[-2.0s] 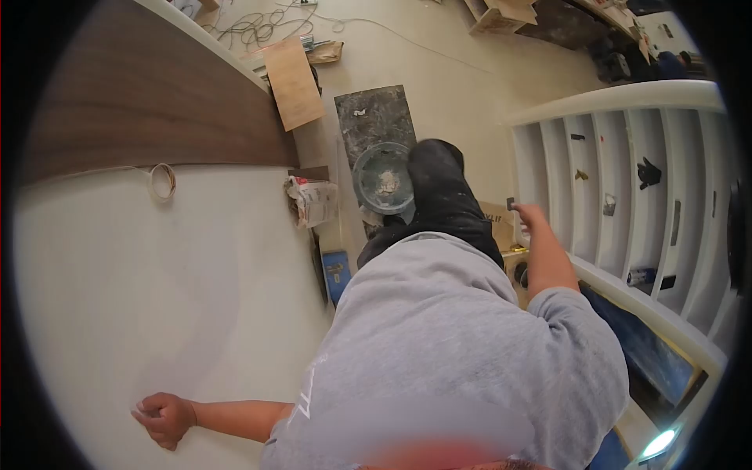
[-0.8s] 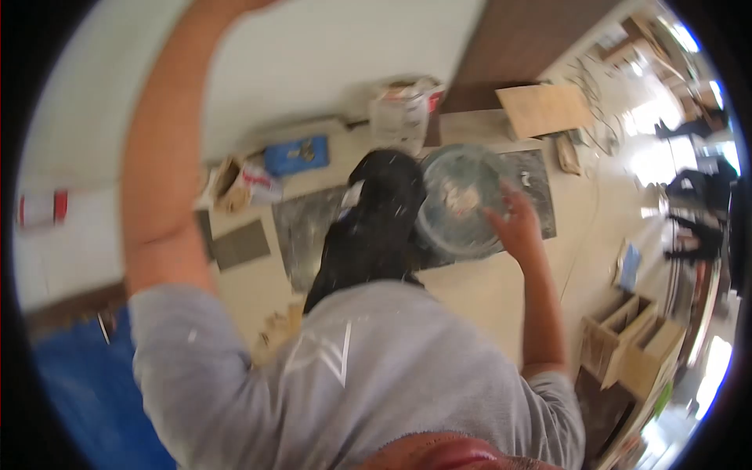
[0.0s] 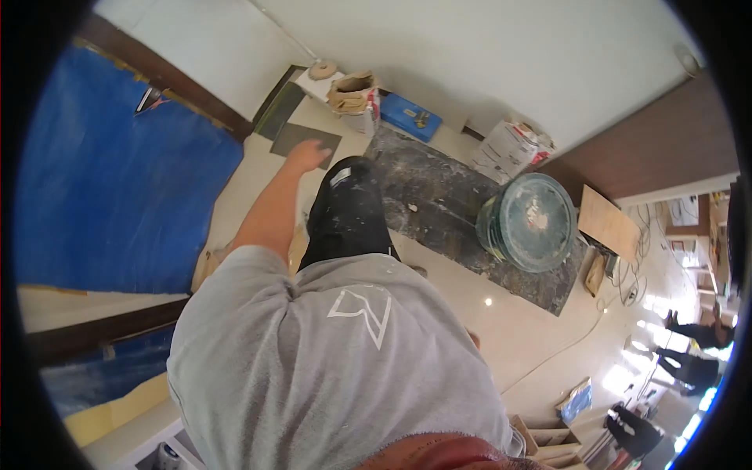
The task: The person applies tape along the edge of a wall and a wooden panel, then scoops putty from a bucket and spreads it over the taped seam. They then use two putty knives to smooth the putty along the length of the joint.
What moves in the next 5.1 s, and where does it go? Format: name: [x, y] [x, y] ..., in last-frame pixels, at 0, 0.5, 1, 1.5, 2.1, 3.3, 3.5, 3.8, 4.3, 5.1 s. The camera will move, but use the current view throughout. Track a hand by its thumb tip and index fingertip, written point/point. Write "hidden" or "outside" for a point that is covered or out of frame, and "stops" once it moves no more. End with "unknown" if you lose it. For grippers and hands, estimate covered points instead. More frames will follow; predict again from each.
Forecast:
dark paint-splattered work bench: [464, 214] [464, 214] [454, 217] [454, 224] [454, 238] [463, 237] [466, 241] [472, 228] [435, 264] [435, 264]
white and red printed sack: [511, 152] [511, 152] [511, 152] [511, 152] [511, 152] [511, 152] [511, 152] [511, 152] [511, 152] [500, 139]
left hand: [328, 156]/[317, 147] [327, 194]/[318, 190] [353, 190]/[344, 188] [359, 197]/[348, 201] [358, 219]/[349, 224] [322, 87]/[325, 86] [341, 73]/[344, 72] [395, 74]/[401, 71] [512, 118]/[522, 112] [513, 112]/[519, 118]
right hand: [457, 329]/[460, 332] [413, 312]/[415, 314] [355, 362]/[361, 362] [359, 375]/[364, 373] [342, 351]/[350, 344] [351, 206]/[353, 205] [363, 187]/[367, 191] [390, 145]/[385, 154] [341, 140]/[333, 142] [360, 95]/[351, 87]

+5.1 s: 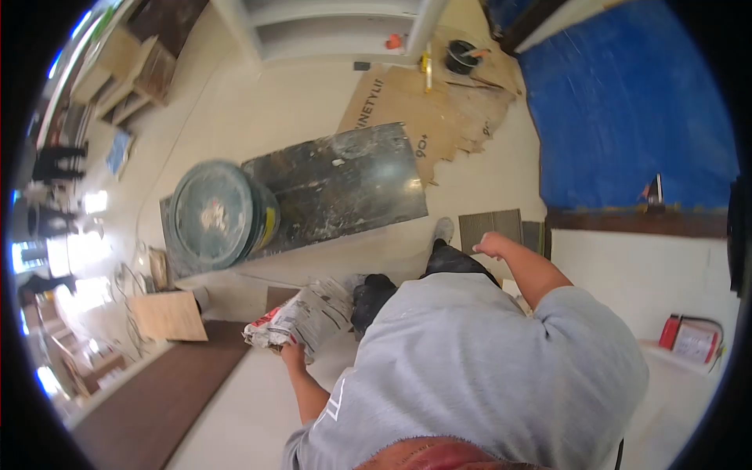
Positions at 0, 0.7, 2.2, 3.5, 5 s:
white and red printed sack: [305, 317] [422, 143] [562, 45] hidden hidden
left hand: [303, 345]/[294, 342] [523, 141]/[505, 124] [573, 24]/[570, 23] [542, 262]/[543, 267] outside
right hand: [473, 248]/[488, 254] [542, 240]/[540, 248] [579, 86]/[577, 91] [483, 117]/[481, 114] unknown

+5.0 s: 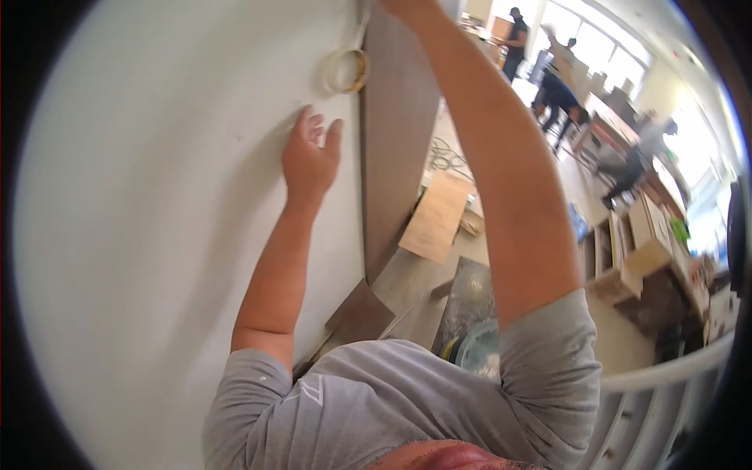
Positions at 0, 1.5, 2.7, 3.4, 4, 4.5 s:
roll of masking tape: [347, 70] [317, 120] hidden hidden hidden hidden
left hand: [339, 123]/[311, 109] [337, 124]/[331, 103] [363, 105]/[364, 91] stops
right hand: outside outside outside [364, 22]/outside [361, 49]/[399, 9] [359, 66]/[396, 21]

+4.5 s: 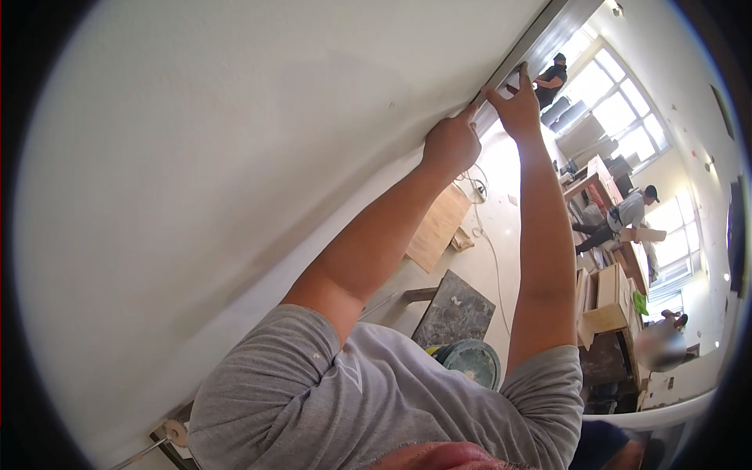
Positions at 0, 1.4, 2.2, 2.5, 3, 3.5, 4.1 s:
left hand: [472, 126]/[471, 107] [459, 138]/[465, 107] [461, 138]/[465, 107] [463, 135]/[465, 107] [464, 133]/[467, 103] [462, 142]/[465, 109] [470, 138]/[466, 111]
right hand: [484, 88]/[527, 66] [481, 92]/[521, 73] [479, 93]/[521, 74] [477, 94]/[519, 74] [477, 95]/[519, 73] [504, 66]/[537, 55] [481, 97]/[523, 77]

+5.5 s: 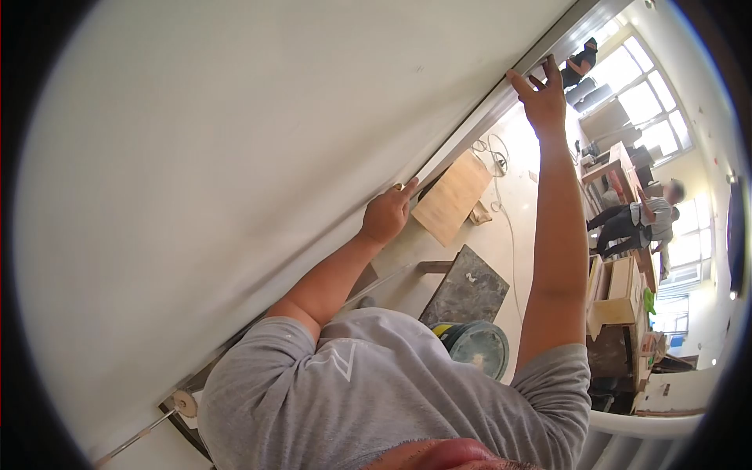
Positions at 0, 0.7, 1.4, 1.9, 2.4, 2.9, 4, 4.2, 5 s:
roll of masking tape: [397, 187] [392, 191] [387, 195] [378, 201] hidden hidden hidden hidden hidden
left hand: [406, 198]/[415, 179] [416, 184]/[423, 166] [402, 202]/[411, 183] [392, 210]/[401, 189] [417, 185]/[424, 166] [418, 183]/[422, 164] [414, 194]/[417, 174] [403, 209]/[409, 187] [409, 192]/[417, 169]
right hand: [508, 74]/[551, 61] [508, 72]/[549, 61] [516, 71]/[540, 68] [512, 71]/[536, 65] [509, 73]/[535, 68] [500, 88]/[515, 91] [495, 91]/[497, 106] [497, 86]/[504, 101] [504, 83]/[508, 97]

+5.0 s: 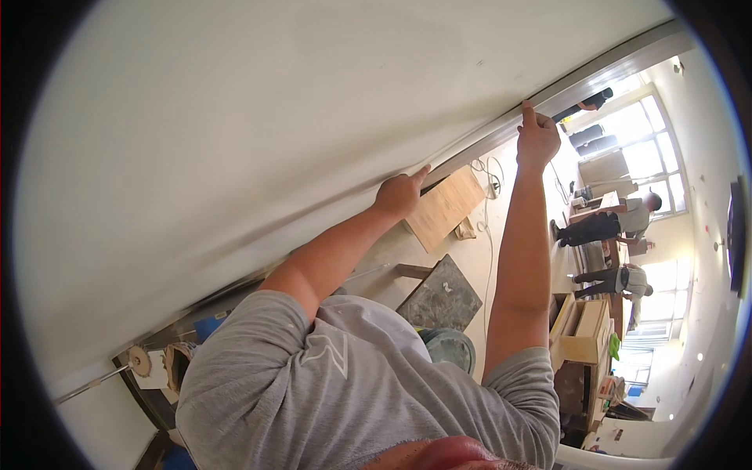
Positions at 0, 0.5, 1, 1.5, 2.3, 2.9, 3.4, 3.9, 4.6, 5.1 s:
left hand: [414, 185]/[426, 165] [416, 182]/[428, 161] [394, 210]/[407, 188] [410, 190]/[421, 173] [423, 178]/[431, 162] [421, 180]/[430, 162] [407, 200]/[417, 180] [410, 193]/[421, 174] [414, 191]/[423, 172] [414, 186]/[422, 169]
right hand: [526, 103]/[526, 118] [525, 104]/[524, 116] [535, 97]/[538, 110] [534, 96]/[538, 111] [524, 100]/[528, 114] [515, 109]/[516, 124] [514, 112]/[511, 120] [512, 108]/[507, 120] [513, 108]/[507, 124] [508, 111]/[506, 130]

